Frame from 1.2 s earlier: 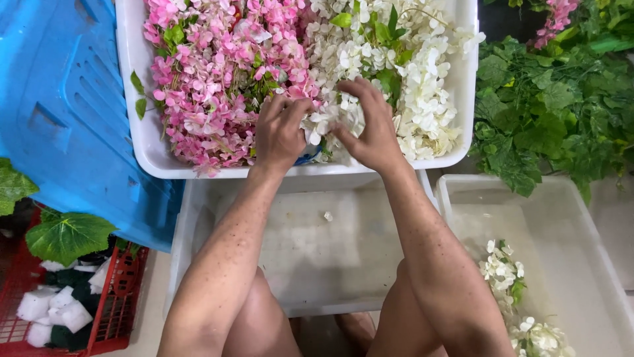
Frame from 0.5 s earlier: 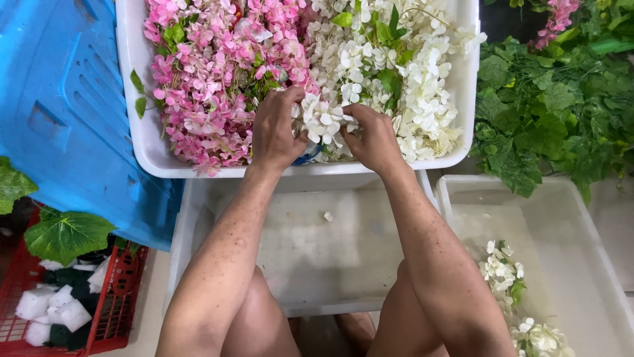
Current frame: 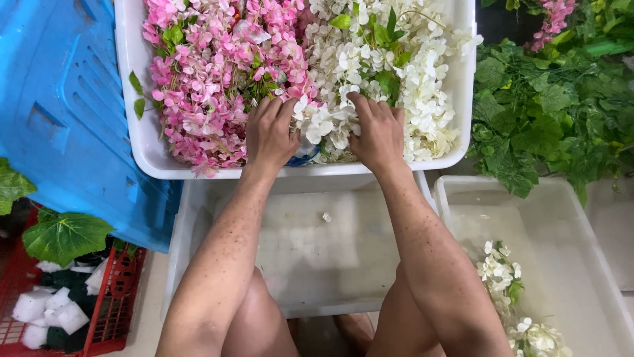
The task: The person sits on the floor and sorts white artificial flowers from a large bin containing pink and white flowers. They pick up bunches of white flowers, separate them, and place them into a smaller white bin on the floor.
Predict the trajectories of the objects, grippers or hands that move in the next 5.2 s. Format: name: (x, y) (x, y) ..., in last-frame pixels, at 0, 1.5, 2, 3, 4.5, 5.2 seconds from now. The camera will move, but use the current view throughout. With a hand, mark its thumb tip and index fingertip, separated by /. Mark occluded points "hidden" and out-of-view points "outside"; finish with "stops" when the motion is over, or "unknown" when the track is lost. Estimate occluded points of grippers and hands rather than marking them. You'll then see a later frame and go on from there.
bunch of white artificial flowers: (325, 121) (482, 172) (623, 274) outside outside outside
left hand: (291, 126)/(295, 103) (428, 158)/(453, 119) (547, 237)/(602, 209) (600, 356)/outside outside/(557, 349) outside
right hand: (354, 133)/(349, 96) (528, 212)/(541, 173) outside outside outside outside

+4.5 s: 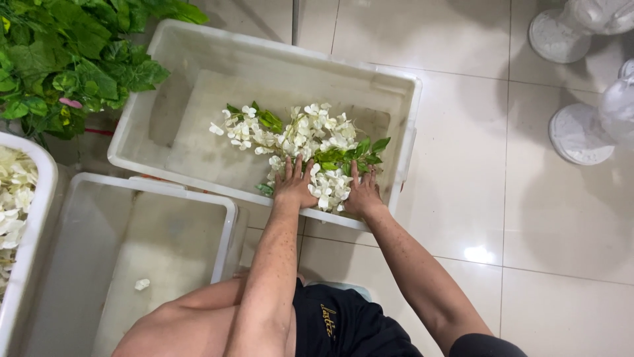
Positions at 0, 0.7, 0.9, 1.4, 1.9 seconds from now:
left hand: (315, 198)/(310, 160) (310, 208)/(311, 150) (326, 220)/(313, 152) (361, 184)/(335, 128) (321, 167)/(289, 91)
right hand: (345, 199)/(356, 160) (337, 199)/(359, 153) (341, 190)/(363, 149) (355, 166)/(377, 125) (326, 138)/(345, 86)

